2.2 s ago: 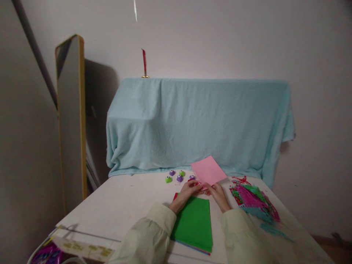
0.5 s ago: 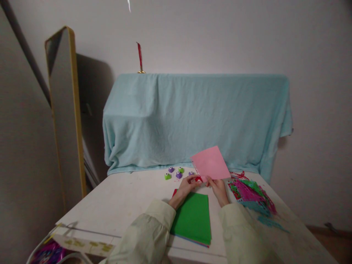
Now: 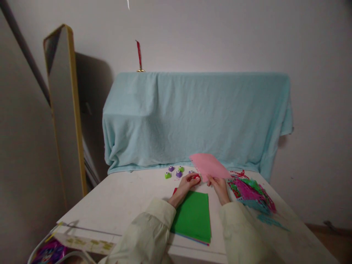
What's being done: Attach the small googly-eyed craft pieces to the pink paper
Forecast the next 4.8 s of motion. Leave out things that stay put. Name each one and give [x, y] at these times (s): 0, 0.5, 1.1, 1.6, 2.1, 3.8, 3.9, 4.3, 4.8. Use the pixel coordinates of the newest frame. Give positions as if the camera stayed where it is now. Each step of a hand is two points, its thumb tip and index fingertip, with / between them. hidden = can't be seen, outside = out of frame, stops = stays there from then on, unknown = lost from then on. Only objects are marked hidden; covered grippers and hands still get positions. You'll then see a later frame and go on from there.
pink paper sheet: [210, 166] [214, 164] [227, 164] [213, 164] [215, 165] hidden [211, 165] [211, 166] [214, 165]
right hand: [209, 176]/[209, 184] [210, 175]/[211, 177] [219, 172]/[220, 170] [210, 174]/[206, 172] [210, 174]/[207, 171] unknown

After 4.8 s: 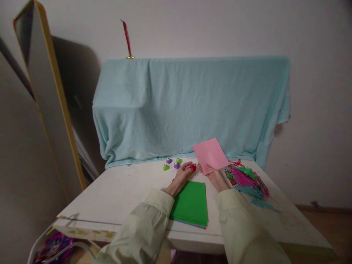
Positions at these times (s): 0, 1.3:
pink paper sheet: [211, 155] [205, 161]
right hand: [207, 164]/[204, 162] [197, 171]/[195, 169]

